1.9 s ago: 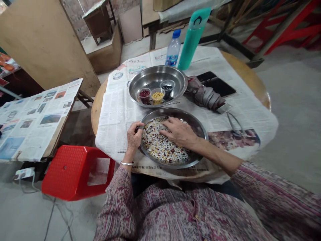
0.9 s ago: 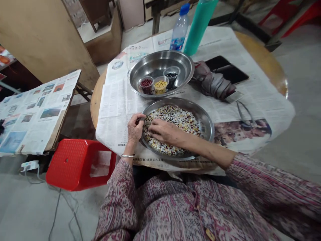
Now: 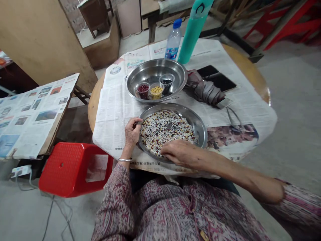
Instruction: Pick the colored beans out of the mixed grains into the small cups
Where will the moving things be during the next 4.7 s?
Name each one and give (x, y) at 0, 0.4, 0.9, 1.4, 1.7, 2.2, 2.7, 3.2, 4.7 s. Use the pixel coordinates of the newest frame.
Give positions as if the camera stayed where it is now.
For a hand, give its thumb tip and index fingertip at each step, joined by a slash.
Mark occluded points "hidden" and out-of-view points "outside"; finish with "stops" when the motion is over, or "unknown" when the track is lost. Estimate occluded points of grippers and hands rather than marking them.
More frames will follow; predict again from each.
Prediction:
right hand: (164, 152)/(161, 156) (159, 120)/(156, 116) (164, 140)/(163, 143) (176, 138)/(172, 142) (149, 138)/(144, 133) (169, 119)/(166, 120) (165, 141)/(166, 145) (169, 129)/(162, 128) (178, 152)/(178, 158)

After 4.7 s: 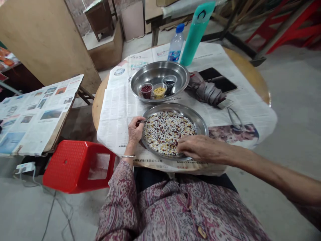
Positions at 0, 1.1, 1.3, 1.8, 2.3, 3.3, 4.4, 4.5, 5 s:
left hand: (142, 124)/(145, 121) (159, 141)/(154, 136) (173, 154)/(170, 149) (173, 117)/(175, 117) (178, 133)/(182, 132) (171, 136)/(176, 137) (163, 128)/(160, 123) (169, 139)/(165, 129) (172, 118)/(174, 115)
right hand: (180, 149)/(180, 156) (188, 133)/(186, 135) (192, 134)/(186, 133) (197, 133)/(195, 118) stops

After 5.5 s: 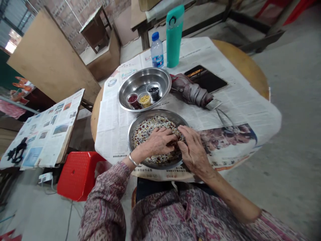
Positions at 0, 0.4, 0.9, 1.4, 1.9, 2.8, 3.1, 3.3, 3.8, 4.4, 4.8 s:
left hand: (172, 145)/(174, 141) (153, 138)/(148, 128) (166, 151)/(167, 149) (144, 141)/(144, 144) (140, 140)/(142, 142) (135, 139)/(139, 136) stops
right hand: (179, 142)/(177, 127) (178, 143)/(176, 127) (179, 144)/(175, 129) (177, 156)/(170, 160) (159, 135)/(151, 129) (144, 145)/(141, 142) (144, 142)/(142, 140) (159, 127)/(157, 127) (146, 149)/(143, 150) (149, 151)/(149, 151) (153, 147)/(153, 148)

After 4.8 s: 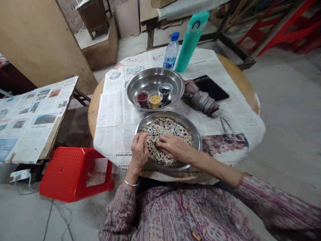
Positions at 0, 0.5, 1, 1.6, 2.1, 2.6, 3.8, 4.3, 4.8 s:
left hand: (145, 138)/(150, 135) (146, 138)/(150, 135) (146, 138)/(150, 135) (143, 138)/(146, 131) (143, 139)/(148, 133) (142, 140)/(147, 138) (140, 138)/(142, 136) stops
right hand: (160, 147)/(159, 148) (159, 145)/(155, 144) (169, 132)/(167, 129) (147, 143)/(144, 140) (162, 158)/(158, 158) (170, 139)/(167, 138) (166, 86)/(165, 89) unknown

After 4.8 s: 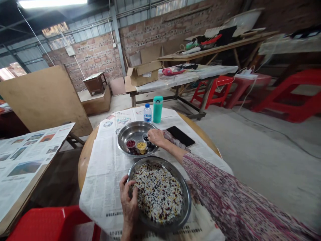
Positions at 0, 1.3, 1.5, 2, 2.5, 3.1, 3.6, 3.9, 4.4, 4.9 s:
left hand: (134, 186)/(135, 184) (134, 186)/(135, 184) (134, 186)/(135, 184) (135, 185)/(135, 182) (135, 184)/(135, 181) (137, 186)/(136, 182) (171, 215)/(171, 199) (168, 185)/(170, 184) (159, 188)/(158, 183) (169, 181)/(171, 175)
right hand: (146, 139)/(148, 134) (144, 196)/(144, 192) (155, 197)/(154, 198) (144, 204)/(142, 199) (151, 180)/(150, 176) (175, 184)/(164, 181) (184, 198)/(173, 192) (186, 199)/(177, 186) (187, 199)/(176, 184) (188, 198)/(179, 181)

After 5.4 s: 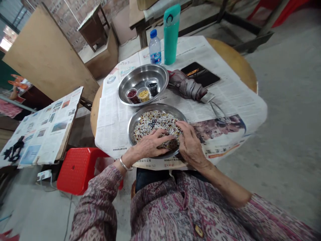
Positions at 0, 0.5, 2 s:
left hand: (168, 149)/(173, 138) (155, 122)/(153, 115) (166, 146)/(175, 144)

